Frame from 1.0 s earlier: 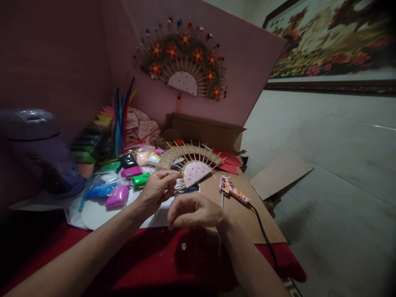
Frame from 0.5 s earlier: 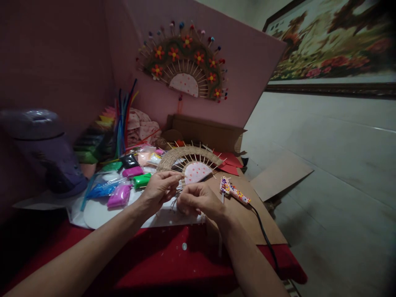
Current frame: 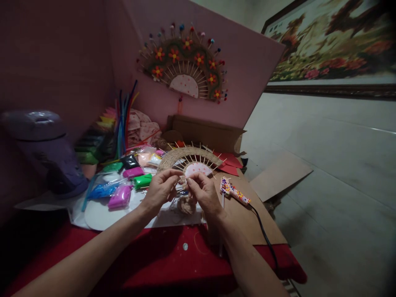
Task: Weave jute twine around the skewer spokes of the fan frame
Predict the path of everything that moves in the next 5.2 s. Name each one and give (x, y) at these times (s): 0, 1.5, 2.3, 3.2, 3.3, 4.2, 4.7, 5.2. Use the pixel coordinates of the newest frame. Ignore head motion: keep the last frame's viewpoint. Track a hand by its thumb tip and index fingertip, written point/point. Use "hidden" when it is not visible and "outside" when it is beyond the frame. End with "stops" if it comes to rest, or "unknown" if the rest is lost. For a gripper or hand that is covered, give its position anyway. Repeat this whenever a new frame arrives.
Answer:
jute twine strand: (184, 177) (185, 180) (183, 182) (183, 184) (183, 184) (190, 188) (191, 186) (187, 183)
left hand: (181, 177)/(182, 178) (183, 175)/(179, 179) (187, 181)/(186, 181) (181, 182)/(182, 186) (181, 180)/(182, 184) (195, 200)/(188, 204) (195, 194)/(193, 197) (189, 186)/(190, 194)
right hand: (187, 179)/(188, 183) (198, 173)/(193, 180) (184, 182)/(183, 195) (186, 179)/(184, 191) (186, 180)/(185, 192) (189, 179)/(191, 187) (193, 178)/(196, 187) (189, 182)/(188, 185)

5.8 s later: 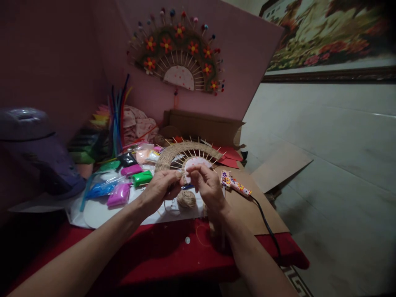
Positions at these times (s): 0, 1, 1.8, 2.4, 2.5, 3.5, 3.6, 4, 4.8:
jute twine strand: (184, 176) (184, 174) (185, 175) (183, 174) (184, 174) (193, 175) stops
left hand: (182, 174)/(181, 186) (179, 169)/(181, 175) (185, 173)/(182, 183) (179, 171)/(172, 176) (181, 172)/(174, 173) (212, 255)/(214, 276) (209, 231)/(211, 241) (191, 184)/(188, 182) (190, 179)/(190, 189)

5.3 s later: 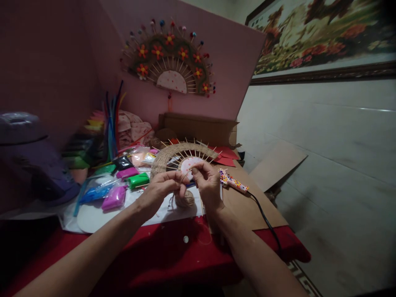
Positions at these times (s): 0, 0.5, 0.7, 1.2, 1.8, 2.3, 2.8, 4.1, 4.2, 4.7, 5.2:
jute twine strand: (189, 177) (186, 176) (186, 176) (183, 177) (184, 177) (185, 174) (180, 174) (194, 172) (195, 173) (196, 169) (196, 169)
left hand: (182, 185)/(188, 183) (184, 182)/(188, 179) (184, 179)/(186, 182) (178, 186)/(182, 186) (183, 179)/(183, 184) (182, 176)/(183, 177) (183, 173)/(178, 179) (156, 157)/(152, 160) (143, 151)/(141, 155) (211, 255)/(212, 262) outside
right hand: (193, 168)/(191, 171) (190, 169)/(188, 172) (187, 171)/(186, 174) (185, 174)/(184, 177) (189, 171)/(186, 175) (191, 169)/(188, 172) (182, 171)/(185, 177) (204, 160)/(205, 167) (204, 160)/(203, 170) (199, 163)/(196, 158) (197, 162)/(194, 165)

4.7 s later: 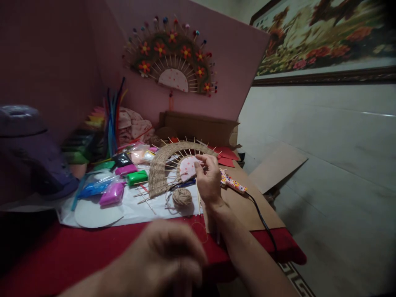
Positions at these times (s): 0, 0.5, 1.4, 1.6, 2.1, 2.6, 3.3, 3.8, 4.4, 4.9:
jute twine strand: (195, 168) (194, 168) (190, 169) (191, 169) (180, 169) (178, 171) stops
left hand: (205, 253)/(206, 261) outside (179, 174)/(179, 175) (178, 174)/(178, 177) (182, 169)/(178, 169) (180, 173)/(175, 175) stops
right hand: (198, 162)/(195, 157) (195, 161)/(192, 164) (205, 157)/(199, 161) (205, 157)/(199, 160) (184, 167)/(185, 171) (182, 167)/(181, 174) (181, 169)/(183, 178) (181, 171)/(181, 177) (185, 169)/(180, 175) (181, 170)/(181, 173)

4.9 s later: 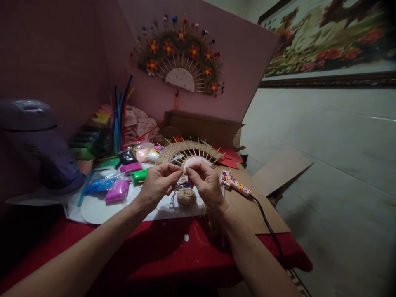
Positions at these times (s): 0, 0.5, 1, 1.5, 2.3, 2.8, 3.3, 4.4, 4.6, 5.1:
left hand: (186, 172)/(182, 173) (185, 171)/(182, 174) (188, 173)/(183, 178) (182, 171)/(183, 169) (186, 172)/(184, 177) (186, 172)/(182, 173) (182, 173)/(176, 174) (184, 176)/(176, 182) (184, 177)/(175, 182) (185, 173)/(181, 181)
right hand: (188, 169)/(187, 172) (191, 167)/(188, 167) (191, 166)/(192, 172) (189, 170)/(188, 175) (187, 171)/(183, 172) (185, 175)/(184, 178) (184, 179)/(182, 179) (185, 177)/(180, 176) (184, 179)/(179, 178) (186, 177)/(183, 179)

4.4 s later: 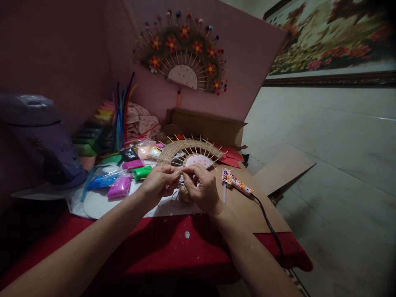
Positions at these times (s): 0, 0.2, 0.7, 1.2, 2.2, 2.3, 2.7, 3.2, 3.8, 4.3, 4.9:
left hand: (185, 174)/(177, 179) (185, 174)/(177, 179) (186, 171)/(182, 178) (186, 175)/(186, 177) (186, 174)/(186, 179) (186, 175)/(187, 179) (188, 174)/(191, 174) (187, 171)/(189, 173) (186, 175)/(186, 183) (187, 172)/(188, 175) (182, 174)/(182, 179)

